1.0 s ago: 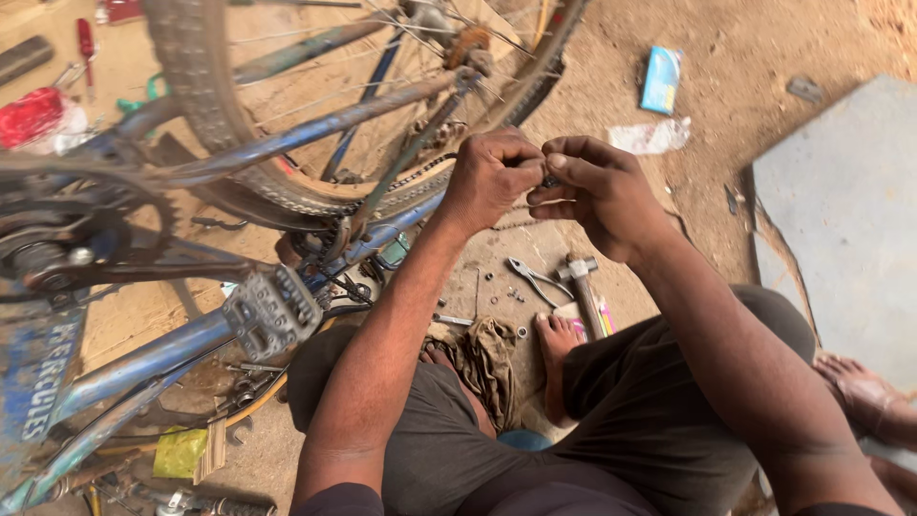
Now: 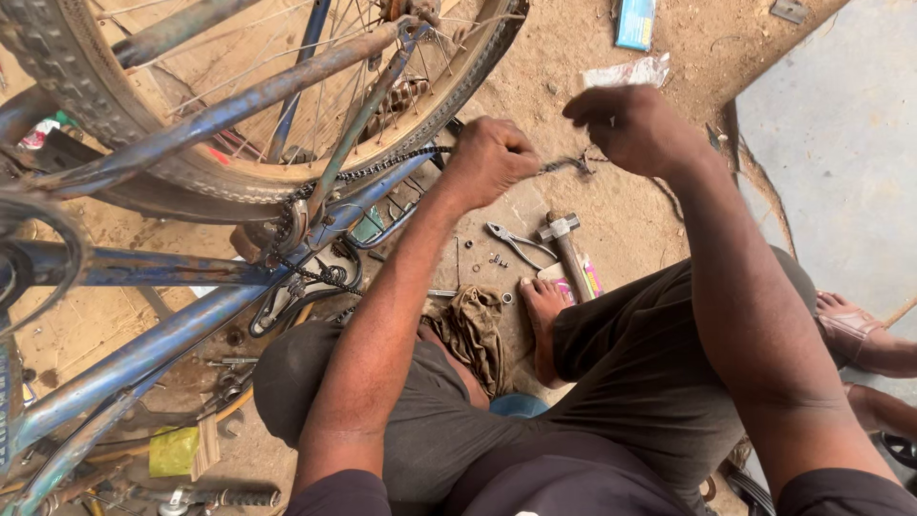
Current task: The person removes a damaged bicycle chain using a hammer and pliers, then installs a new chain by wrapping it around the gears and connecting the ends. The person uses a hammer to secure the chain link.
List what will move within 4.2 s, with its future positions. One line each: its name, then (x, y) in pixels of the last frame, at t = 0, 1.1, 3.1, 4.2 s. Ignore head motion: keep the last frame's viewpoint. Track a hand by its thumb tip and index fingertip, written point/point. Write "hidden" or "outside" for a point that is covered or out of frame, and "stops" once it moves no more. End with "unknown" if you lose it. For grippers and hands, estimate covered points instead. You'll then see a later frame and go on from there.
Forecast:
dark new bicycle chain: (423, 152) (363, 184) (382, 209) (413, 253)
left hand: (535, 160)/(527, 164) (488, 139)/(480, 126) (478, 228)/(486, 212) (492, 290)/(490, 284)
right hand: (577, 135)/(555, 115) (518, 140)/(517, 128) (614, 220)/(616, 226) (518, 287)/(517, 282)

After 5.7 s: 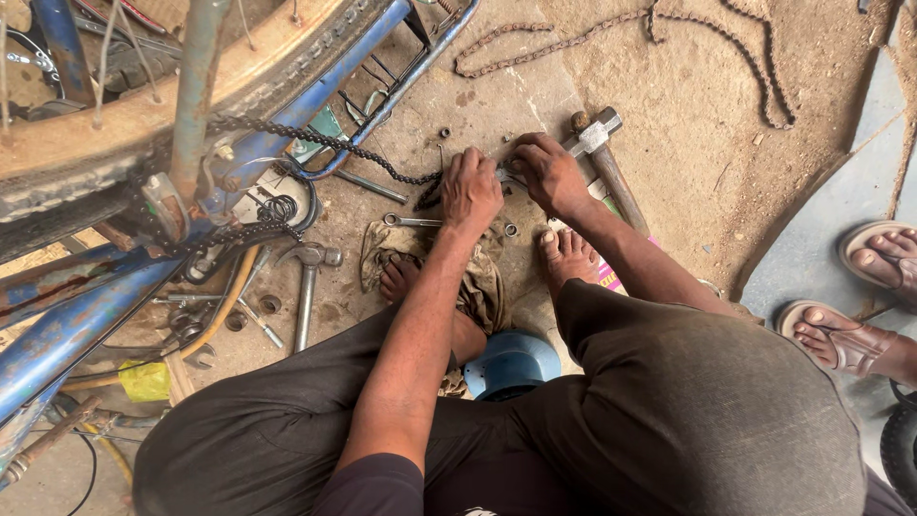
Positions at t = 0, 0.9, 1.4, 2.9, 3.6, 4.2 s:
wooden-handled hammer: (606, 162) (606, 162) (606, 162) (570, 126) (578, 120) (558, 131)
left hand: (493, 174)/(491, 159) (476, 152)/(472, 136) (475, 153)/(469, 140) (477, 149)/(472, 147) (472, 143)/(470, 145) (460, 153)/(458, 150)
right hand: (514, 166)/(513, 154) (509, 147)/(502, 129) (498, 144)/(495, 126) (570, 145)/(580, 120) (570, 153)/(572, 132) (552, 250)/(563, 249)

